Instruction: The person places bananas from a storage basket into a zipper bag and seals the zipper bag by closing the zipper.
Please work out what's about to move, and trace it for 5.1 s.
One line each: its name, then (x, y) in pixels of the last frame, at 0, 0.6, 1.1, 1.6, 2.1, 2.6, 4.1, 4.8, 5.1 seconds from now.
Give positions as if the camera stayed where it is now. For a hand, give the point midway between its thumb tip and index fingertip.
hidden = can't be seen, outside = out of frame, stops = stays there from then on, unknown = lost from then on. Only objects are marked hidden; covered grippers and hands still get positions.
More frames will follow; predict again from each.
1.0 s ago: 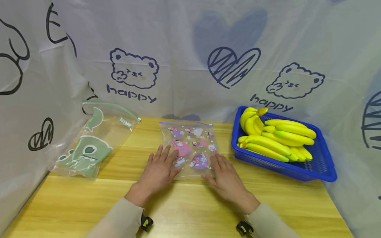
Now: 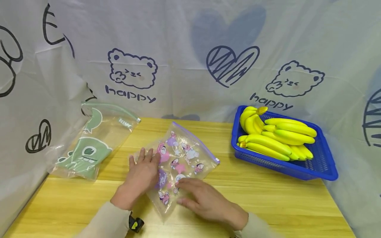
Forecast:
clear zipper bag with purple zip and pink cartoons: (176, 168) (168, 163) (156, 169) (158, 174) (153, 175) (153, 174) (192, 147) (190, 146) (188, 147)
left hand: (159, 159) (167, 181) (158, 172) (162, 177) (171, 172) (191, 168) (173, 138) (171, 129) (156, 129)
right hand: (178, 186) (198, 172) (181, 202) (186, 180) (195, 175) (203, 172) (207, 125) (210, 129) (216, 133)

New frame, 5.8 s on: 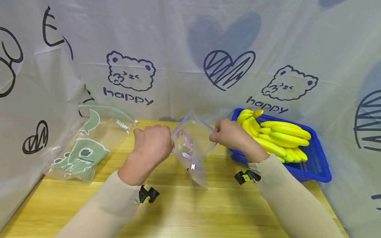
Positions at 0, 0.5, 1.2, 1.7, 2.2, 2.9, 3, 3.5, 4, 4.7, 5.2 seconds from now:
clear zipper bag with purple zip and pink cartoons: (192, 147) (191, 149) (191, 156) stops
bunch of yellow bananas: (269, 147) (269, 147) (269, 147) (269, 147) (258, 146) (258, 143) (258, 143) (261, 142) (261, 138) (262, 127) (234, 109)
left hand: (167, 142) (169, 136) (176, 136) (178, 136) (177, 138) (177, 139) (177, 138) (177, 138) (177, 138) (176, 137) (180, 136)
right hand: (215, 138) (210, 140) (205, 138) (230, 130) (250, 138) (255, 139) (255, 140) (256, 139) (255, 135) (259, 128) (235, 119)

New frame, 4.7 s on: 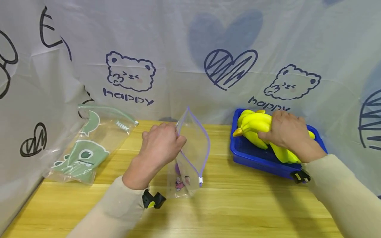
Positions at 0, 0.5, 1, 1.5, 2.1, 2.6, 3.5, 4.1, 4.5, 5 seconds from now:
clear zipper bag with purple zip and pink cartoons: (189, 156) (191, 158) (194, 159) (194, 166) (182, 160) (176, 139) (185, 163) (192, 172) (186, 164) (177, 165)
bunch of yellow bananas: (266, 131) (238, 127) (235, 141) (223, 151) (218, 151) (206, 140) (201, 146) (203, 165) (188, 165) (175, 168)
left hand: (177, 139) (180, 137) (184, 137) (192, 140) (192, 139) (194, 146) (192, 136) (192, 140) (191, 141) (174, 138)
right hand: (261, 128) (236, 120) (229, 135) (212, 137) (208, 138) (206, 128) (202, 135) (199, 140) (199, 142) (206, 150)

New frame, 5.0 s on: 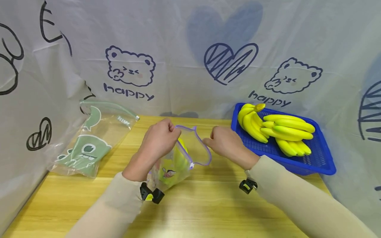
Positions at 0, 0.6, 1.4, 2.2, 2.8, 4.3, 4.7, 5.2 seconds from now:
clear zipper bag with purple zip and pink cartoons: (177, 159) (191, 146) (198, 154) (190, 148) (190, 153) (185, 157) stops
bunch of yellow bananas: (174, 161) (196, 150) (201, 159) (189, 153) (188, 157) (185, 159) stops
left hand: (173, 132) (158, 140) (168, 136) (169, 130) (173, 133) stops
right hand: (206, 144) (218, 128) (218, 131) (215, 128) (216, 137) (292, 127) (293, 130) (288, 129)

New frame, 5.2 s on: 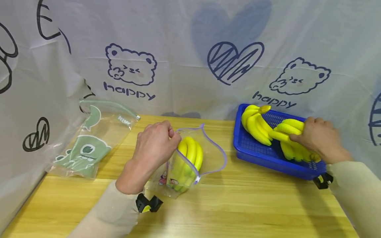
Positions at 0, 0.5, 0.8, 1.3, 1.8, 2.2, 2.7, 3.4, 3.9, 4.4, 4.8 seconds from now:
clear zipper bag with purple zip and pink cartoons: (187, 161) (187, 161) (186, 161) (185, 161) (185, 161) (182, 165) (181, 171) (190, 162) (175, 160) (181, 151) (189, 158)
bunch of yellow bananas: (186, 163) (186, 163) (186, 163) (185, 163) (186, 163) (185, 164) (181, 176) (182, 182) (167, 177) (179, 174) (192, 174)
bunch of yellow bananas: (296, 136) (295, 140) (296, 138) (294, 132) (260, 140) (232, 162) (208, 158) (199, 151) (179, 155) (182, 149) (190, 153)
left hand: (173, 136) (173, 137) (172, 136) (170, 137) (171, 136) (170, 135) (176, 143) (184, 161) (163, 147) (162, 139) (172, 138)
right hand: (294, 132) (293, 134) (293, 134) (292, 129) (261, 134) (230, 150) (203, 143) (198, 135) (194, 146) (205, 135) (196, 123)

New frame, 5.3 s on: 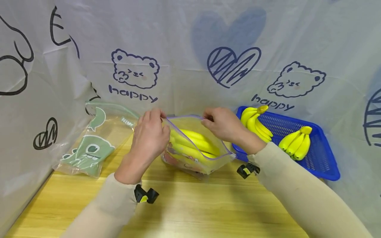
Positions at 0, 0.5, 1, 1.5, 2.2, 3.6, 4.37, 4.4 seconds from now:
clear zipper bag with purple zip and pink cartoons: (195, 147) (197, 148) (192, 146) (194, 148) (188, 158) (187, 164) stops
bunch of yellow bananas: (190, 159) (193, 159) (189, 158) (192, 161) (187, 167) (189, 172) (186, 173) (186, 173)
bunch of yellow bananas: (194, 143) (197, 144) (192, 142) (194, 143) (189, 148) (191, 156) (187, 157) (186, 157)
left hand: (167, 122) (173, 122) (171, 119) (153, 123) (145, 131) (210, 132) (204, 130) (204, 130)
right hand: (201, 123) (209, 129) (232, 151) (235, 130) (228, 133) (213, 132) (210, 132) (209, 132)

